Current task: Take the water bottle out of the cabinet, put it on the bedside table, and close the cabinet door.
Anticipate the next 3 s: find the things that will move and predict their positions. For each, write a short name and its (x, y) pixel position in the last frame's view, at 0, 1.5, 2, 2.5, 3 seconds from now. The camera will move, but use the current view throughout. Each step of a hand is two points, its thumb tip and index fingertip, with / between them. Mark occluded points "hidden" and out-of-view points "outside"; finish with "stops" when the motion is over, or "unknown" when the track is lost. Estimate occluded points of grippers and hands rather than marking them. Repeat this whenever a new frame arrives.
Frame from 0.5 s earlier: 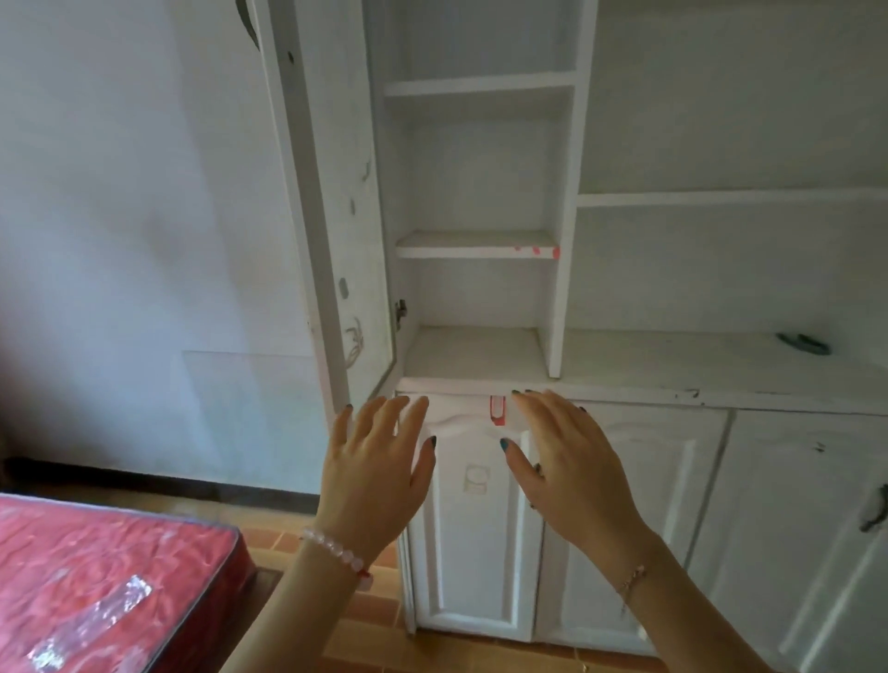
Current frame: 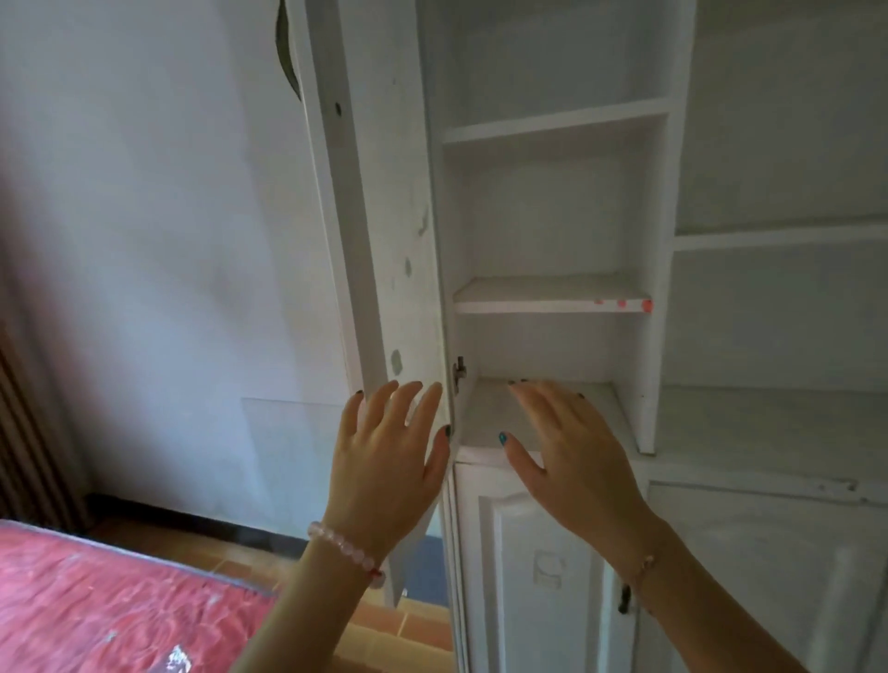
white glass-paneled cabinet door: (377, 250) (492, 292) (560, 265) (540, 248) (527, 257)
left hand: (439, 428)/(429, 399) (511, 464)/(512, 428) (649, 443)/(638, 385) (658, 394)/(659, 349) (650, 379)/(652, 338)
right hand: (506, 428)/(515, 390) (612, 408)/(599, 363) (768, 420)/(756, 380) (762, 392)/(763, 360) (727, 378)/(733, 350)

